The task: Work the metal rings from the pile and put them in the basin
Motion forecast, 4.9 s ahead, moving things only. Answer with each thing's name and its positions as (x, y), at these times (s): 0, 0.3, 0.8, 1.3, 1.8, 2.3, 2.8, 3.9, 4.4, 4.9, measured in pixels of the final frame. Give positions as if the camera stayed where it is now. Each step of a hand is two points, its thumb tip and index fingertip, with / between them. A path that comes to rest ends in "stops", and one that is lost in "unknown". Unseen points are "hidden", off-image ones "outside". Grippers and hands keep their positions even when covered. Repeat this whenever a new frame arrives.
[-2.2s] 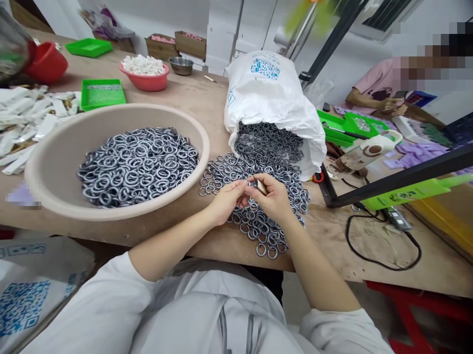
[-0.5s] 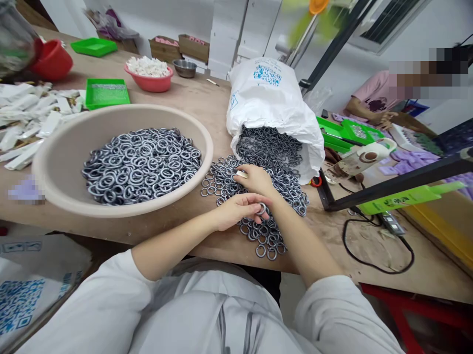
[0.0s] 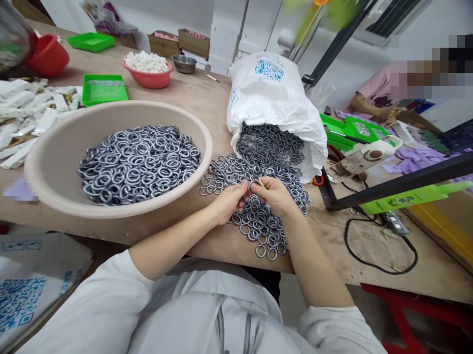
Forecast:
small white-handled blade: (261, 183) (264, 186) (262, 183) (260, 193) (256, 178) (253, 169) (262, 181) (254, 190) (258, 176) (263, 179)
grey metal ring: (251, 185) (256, 187) (254, 189) (251, 187) (249, 187) (248, 196) hidden hidden hidden hidden
grey metal ring: hidden hidden hidden hidden hidden hidden (253, 183) (248, 185) (236, 188) hidden
left hand: (251, 178)/(250, 193) (258, 183)/(253, 194) (259, 188)/(251, 197) (254, 187)/(243, 193) (256, 189)/(244, 195) (250, 195)/(256, 192) (255, 183)/(249, 191) (253, 179)/(243, 196) (241, 183)/(245, 179) (252, 180)/(244, 186)
right hand: (250, 184)/(252, 189) (252, 187)/(252, 185) (257, 185)/(251, 188) (251, 191)/(253, 199) (255, 184)/(256, 197) (250, 171)/(251, 168) (252, 183)/(251, 181) (250, 187)/(254, 198) (249, 176)/(253, 178) (254, 176)/(257, 187)

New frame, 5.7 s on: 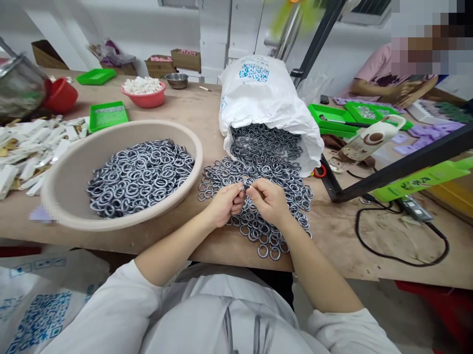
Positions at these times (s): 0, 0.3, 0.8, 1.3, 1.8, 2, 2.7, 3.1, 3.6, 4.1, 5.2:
small white-handled blade: (256, 190) (256, 185) (257, 178) (254, 178) (255, 180) (252, 190) hidden hidden (271, 171) (270, 177) (250, 193)
grey metal ring: (245, 186) (245, 188) (240, 194) hidden hidden hidden hidden hidden hidden hidden hidden
grey metal ring: hidden hidden hidden (243, 179) (243, 183) (240, 187) (243, 189) (240, 190) hidden hidden hidden
grey metal ring: hidden hidden hidden hidden hidden hidden hidden hidden hidden (252, 180) (241, 183)
left hand: (248, 182)/(240, 196) (251, 187)/(241, 200) (244, 193)/(247, 186) (244, 180)/(236, 188) (246, 182)/(239, 192) (243, 182)/(235, 191) (250, 189)/(239, 198) (244, 188)/(247, 186) (176, 164)/(174, 164) (248, 177)/(252, 185) (242, 175)/(238, 190)
right hand: (247, 189)/(250, 197) (248, 187)/(251, 198) (249, 180)/(253, 182) (245, 178)/(245, 182) (246, 179)/(243, 183) (242, 187)/(245, 197) (247, 182)/(252, 194) (288, 162)/(274, 176) (265, 172)/(267, 174) (256, 175)/(254, 176) (239, 193)/(246, 201)

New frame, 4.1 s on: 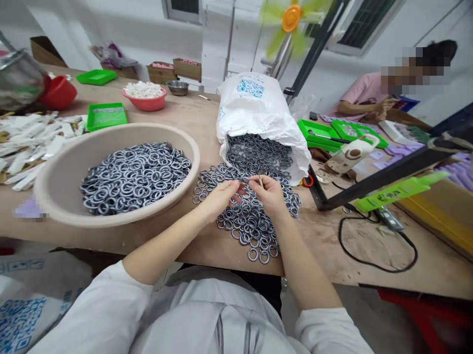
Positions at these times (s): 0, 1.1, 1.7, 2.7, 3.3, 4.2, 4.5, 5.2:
small white-handled blade: (261, 182) (243, 196) (239, 185) (242, 188) (241, 182) (239, 176) (252, 181) hidden
grey metal ring: (245, 184) (235, 186) (236, 187) (236, 186) (234, 186) (226, 197) hidden hidden
left hand: (241, 182)/(245, 189) (236, 179)/(231, 193) (241, 185)/(235, 198) (239, 182)/(234, 194) (236, 180)/(229, 193) (232, 186)/(234, 191) (233, 180)/(234, 190) (242, 187)/(237, 194)
right hand: (248, 180)/(247, 181) (232, 195)/(239, 204) (237, 183)/(238, 187) (232, 188)/(236, 194) (232, 193)/(240, 204) (237, 178)/(239, 182) (242, 181)/(244, 184) (240, 180)/(238, 187)

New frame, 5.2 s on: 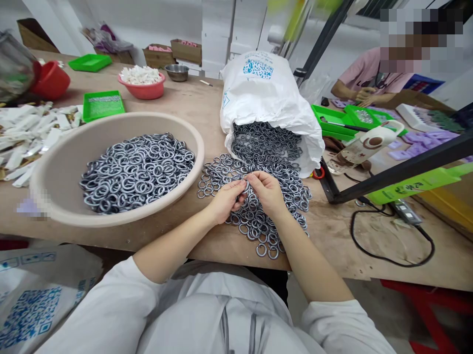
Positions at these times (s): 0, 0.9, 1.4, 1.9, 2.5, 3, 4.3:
small white-handled blade: hidden hidden (250, 191) (253, 182) (257, 171) (250, 178) (247, 198)
grey metal ring: (248, 186) (249, 190) (241, 186) (229, 173) hidden hidden hidden
grey metal ring: hidden hidden hidden hidden (244, 172) (242, 177) (238, 195)
left hand: (251, 182)/(245, 189) (253, 185)/(243, 195) (242, 175)/(237, 188) (235, 169)/(236, 170) (238, 169)/(233, 181) (247, 176)/(239, 188) (250, 197)/(229, 208)
right hand: (249, 175)/(247, 182) (254, 178)/(262, 192) (241, 189)/(244, 199) (252, 169)/(255, 179) (246, 171)/(243, 175) (243, 181)/(240, 176) (238, 202)/(241, 196)

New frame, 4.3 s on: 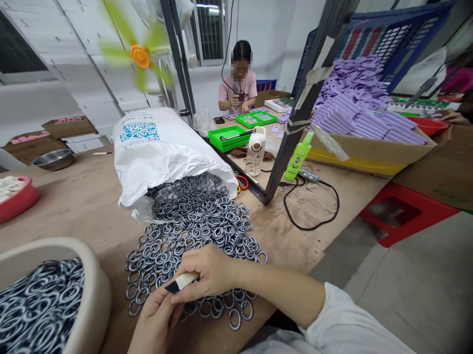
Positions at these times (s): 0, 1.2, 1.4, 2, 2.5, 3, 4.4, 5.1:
small white-handled blade: (182, 282) (182, 270) (181, 269) (191, 245) (191, 248) (184, 274) hidden (196, 214)
grey metal ring: (169, 288) (171, 280) (173, 277) (172, 280) hidden hidden hidden hidden
grey metal ring: hidden hidden hidden hidden hidden (171, 279) (183, 273) (174, 274)
left hand: (180, 283)/(170, 308) (175, 283)/(177, 295) (180, 281)/(183, 286) (175, 274)/(177, 287) (173, 281)/(177, 291) (182, 276)/(176, 293) (179, 276)/(176, 290) (175, 274)/(185, 266)
right hand: (169, 305)/(175, 283) (166, 292)/(180, 276) (164, 294)/(184, 274) (174, 263)/(191, 253) (177, 264)/(194, 257) (166, 305)/(172, 276) (179, 253)/(193, 256) (192, 221)/(197, 219)

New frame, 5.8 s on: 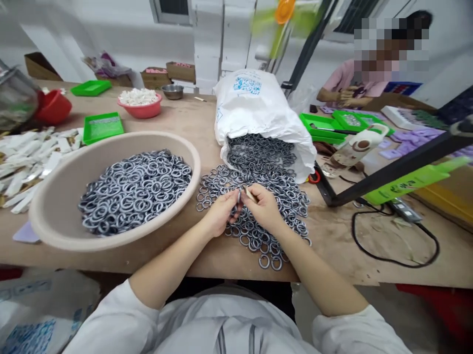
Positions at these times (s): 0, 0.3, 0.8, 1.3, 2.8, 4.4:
left hand: (243, 189)/(240, 201) (245, 192)/(239, 197) (252, 198)/(240, 208) (249, 195)/(239, 205) (253, 201)/(243, 209) (230, 199)/(233, 196)
right hand: (238, 194)/(240, 203) (237, 200)/(236, 193) (243, 194)/(243, 201) (339, 141)/(325, 150) (248, 199)/(247, 200) (249, 195)/(253, 192)

